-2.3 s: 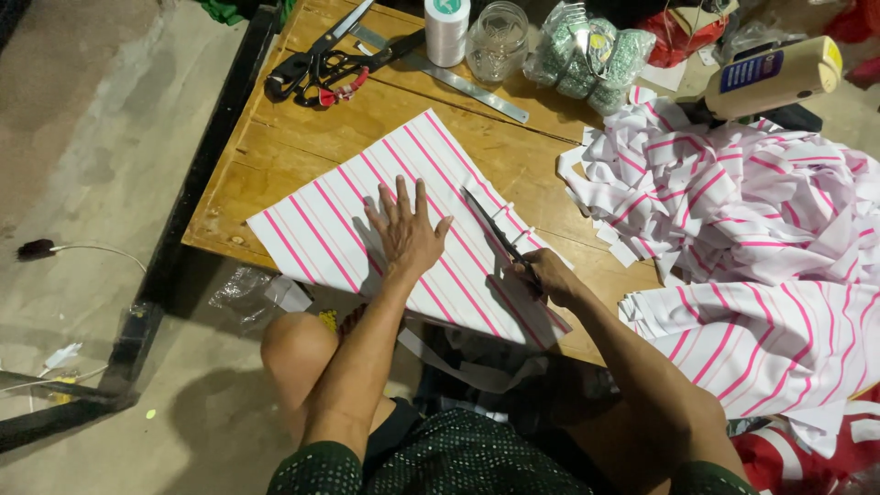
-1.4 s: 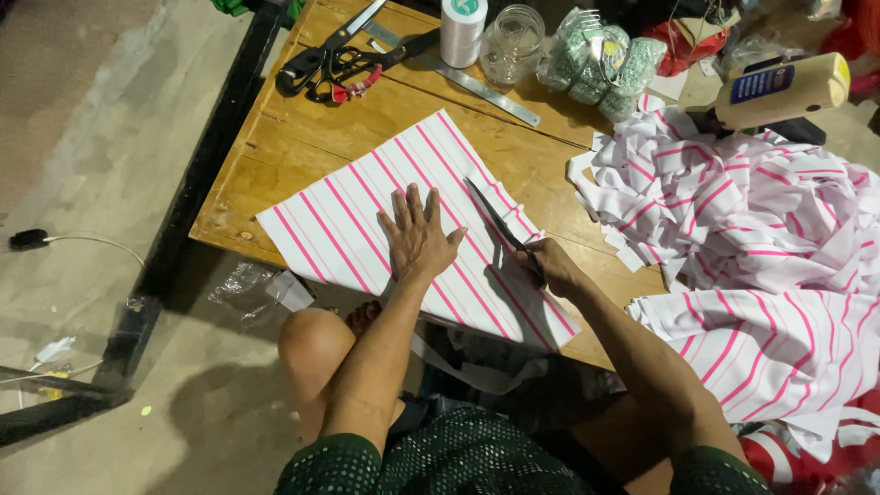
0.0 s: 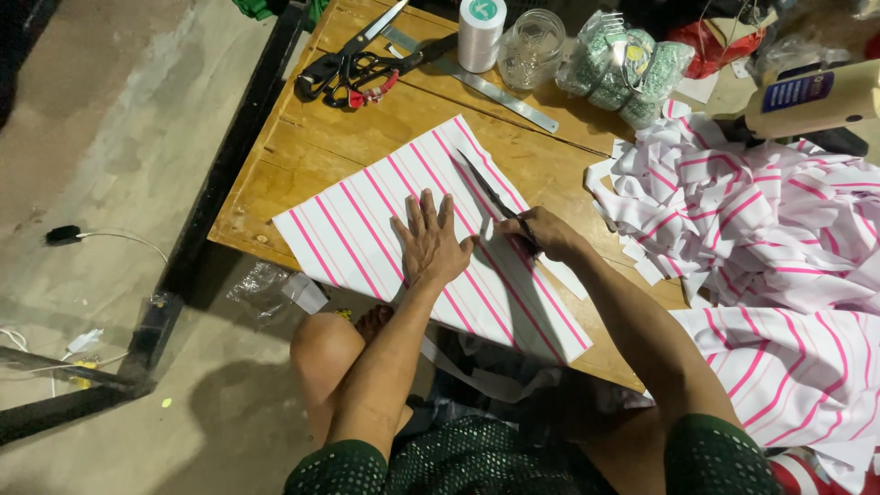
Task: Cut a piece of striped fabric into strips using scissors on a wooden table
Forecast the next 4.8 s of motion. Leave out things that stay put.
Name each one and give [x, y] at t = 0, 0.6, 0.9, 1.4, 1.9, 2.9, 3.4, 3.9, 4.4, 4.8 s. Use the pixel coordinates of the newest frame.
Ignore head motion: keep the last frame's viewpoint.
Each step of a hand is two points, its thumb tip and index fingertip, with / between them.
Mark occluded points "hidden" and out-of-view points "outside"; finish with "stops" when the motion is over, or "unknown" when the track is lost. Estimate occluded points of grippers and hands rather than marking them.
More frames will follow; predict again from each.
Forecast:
black tailor scissors: [500, 206] [494, 195] [492, 194] [487, 186] [494, 197] [480, 177] [510, 252] [498, 270] [490, 274] [493, 263]
pink-striped white fabric sheet: [430, 238] [433, 236] [432, 236] [431, 237] [431, 235] [430, 236] [420, 238] [421, 229] stops
narrow pink-striped fabric strip: hidden hidden hidden hidden hidden hidden [519, 205] [519, 205] [593, 201] hidden
left hand: [473, 240]/[446, 196] [471, 241]/[447, 197] [472, 238]/[447, 196] [476, 238]/[447, 196] [474, 238]/[447, 195] [476, 236]/[447, 195] [452, 215]/[428, 186] [473, 215]/[465, 199] [612, 181]/[600, 182] [640, 176]/[653, 156]
right hand: [497, 229]/[516, 239] [489, 214]/[503, 228] [487, 215]/[502, 229] [483, 204]/[499, 219] [492, 218]/[507, 229] [478, 189]/[492, 201] [531, 287]/[524, 289] [520, 292]/[525, 296] [499, 282]/[503, 285] [509, 283]/[512, 284]

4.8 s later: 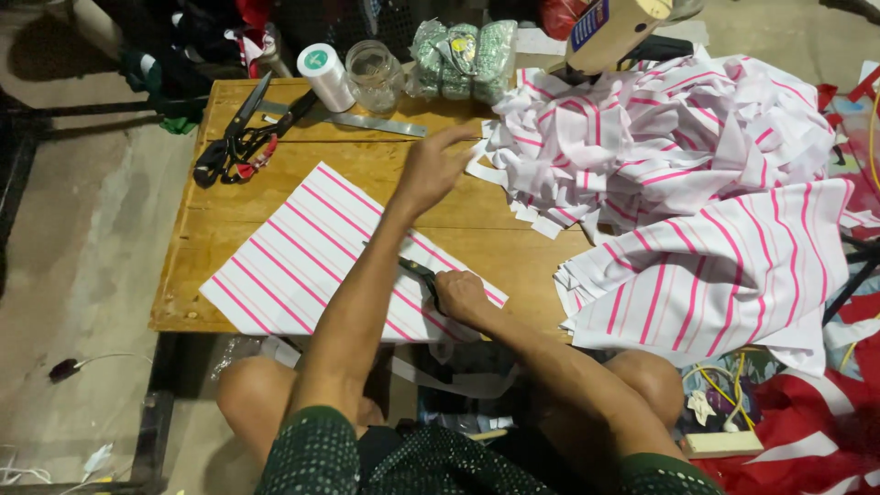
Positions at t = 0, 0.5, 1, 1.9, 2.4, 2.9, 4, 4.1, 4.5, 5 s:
black tailor scissors: [417, 271] [422, 258] [461, 260] [537, 338] [531, 323] [522, 320] [507, 316] [507, 316] [507, 318] [488, 305]
left hand: [472, 152]/[477, 131] [326, 246]/[301, 227] [312, 222]/[289, 204] [445, 304]/[399, 269] [450, 311]/[402, 270] [452, 312]/[402, 268] [455, 319]/[405, 272] stops
right hand: [437, 285]/[443, 284] [454, 278]/[458, 274] [487, 295]/[488, 293] [552, 374]/[575, 376] [538, 358]/[558, 358] [529, 352]/[550, 354] [508, 353]/[528, 356] [507, 355]/[527, 358] [510, 349]/[531, 357] [489, 339]/[512, 342]

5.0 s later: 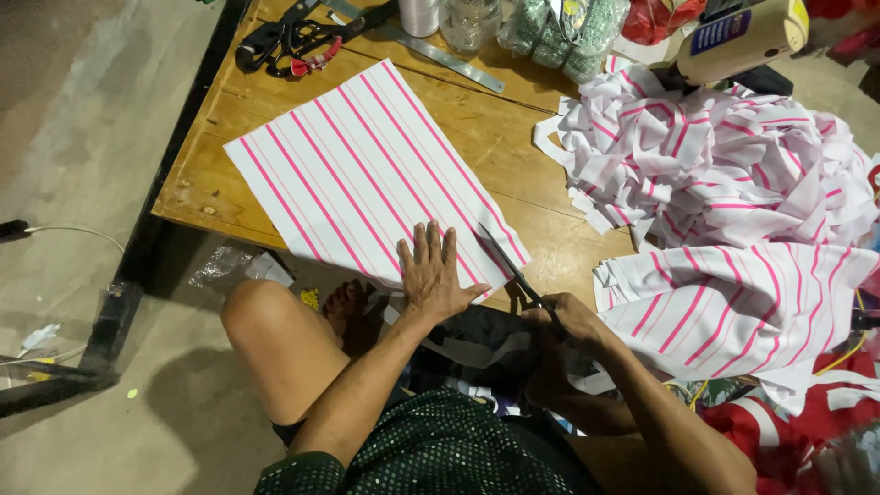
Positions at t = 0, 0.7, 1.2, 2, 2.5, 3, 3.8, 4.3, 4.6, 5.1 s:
black tailor scissors: [524, 283] [519, 282] [512, 272] [501, 258] [494, 244] [485, 230] [473, 215] [472, 219] [477, 231] [469, 210]
left hand: [490, 290]/[450, 230] [489, 291]/[452, 231] [488, 292]/[466, 237] [487, 294]/[466, 237] [478, 299]/[469, 240] [480, 298]/[468, 242] [485, 292]/[461, 256] [483, 292]/[467, 247] [430, 192]/[407, 159] [411, 187]/[382, 146]
right hand: [520, 316]/[537, 324] [509, 320]/[527, 332] [499, 299]/[518, 310] [496, 283]/[513, 297] [490, 271]/[508, 282] [482, 255]/[502, 269] [468, 238]/[486, 251] [468, 241]/[486, 257] [470, 249]/[489, 267] [456, 225]/[478, 246]

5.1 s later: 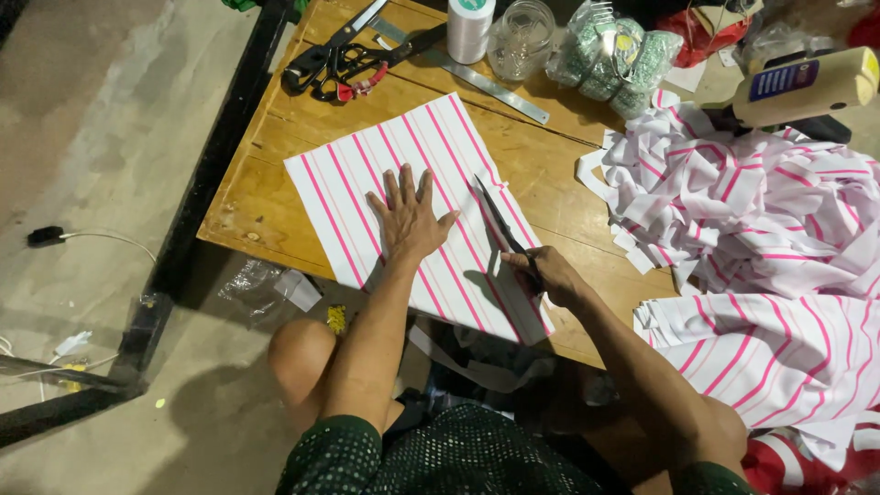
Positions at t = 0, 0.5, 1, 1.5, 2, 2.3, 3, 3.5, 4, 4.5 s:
black tailor scissors: [512, 241] [511, 242] [504, 227] [501, 224] [496, 215] [489, 201] [481, 188] [474, 175] [469, 164] [467, 156]
right hand: [499, 255]/[519, 277] [504, 264]/[522, 278] [495, 244]/[513, 262] [493, 241]/[511, 258] [485, 230]/[502, 251] [477, 218]/[493, 238] [471, 204]/[485, 223] [468, 192]/[481, 208] [465, 180]/[478, 194] [461, 169]/[473, 183]

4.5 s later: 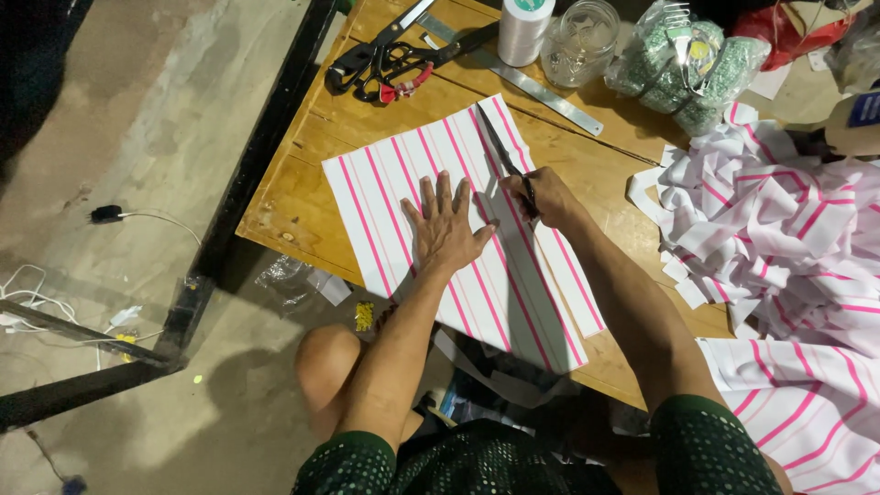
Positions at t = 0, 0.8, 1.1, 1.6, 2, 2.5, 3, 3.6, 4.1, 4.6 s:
black tailor scissors: [510, 168] [513, 245] [501, 254] [497, 243] [492, 237] [501, 229] [541, 247] [600, 383] [599, 384] [597, 372]
pink-striped white fabric sheet: [461, 232] [446, 228] [446, 219] [441, 211] [441, 211] [450, 218] [442, 197] [452, 200] stops
narrow pink-striped fabric strip: hidden [542, 206] [542, 206] [601, 195] hidden hidden hidden hidden hidden hidden
left hand: [492, 230]/[464, 180] [475, 205]/[457, 167] [478, 197]/[469, 170] [616, 173]/[604, 165] [750, 223]/[768, 198] [457, 202]/[439, 169] [456, 168]/[439, 135] [530, 290]/[505, 248] [540, 308]/[506, 255] [538, 315]/[508, 260]
right hand: [502, 181]/[514, 196] [529, 290]/[526, 280] [525, 290]/[525, 285] [514, 274]/[517, 279] [517, 266]/[520, 268] [521, 265]/[522, 261] [535, 291]/[541, 296] [599, 426]/[596, 411] [601, 426]/[584, 394] [587, 398]/[600, 409]

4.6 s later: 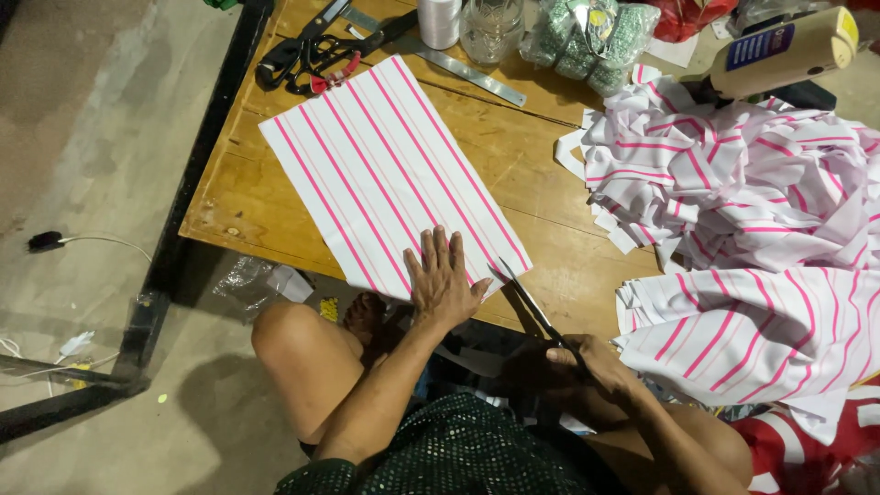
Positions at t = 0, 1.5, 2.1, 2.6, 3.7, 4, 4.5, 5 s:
black tailor scissors: [549, 327] [532, 302] [521, 282] [515, 272] [497, 245] [490, 232] [480, 222] [493, 246]
left hand: [489, 282]/[455, 234] [497, 287]/[460, 237] [496, 290]/[461, 237] [497, 290]/[462, 238] [482, 301]/[462, 239] [486, 297]/[463, 239] [488, 294]/[462, 240] [492, 310]/[471, 252]
right hand: [541, 352]/[556, 362] [518, 328]/[535, 342] [513, 307]/[527, 321] [512, 296]/[524, 309] [492, 264]/[507, 279] [486, 255]/[503, 266] [479, 242]/[492, 254] [487, 269]/[505, 285]

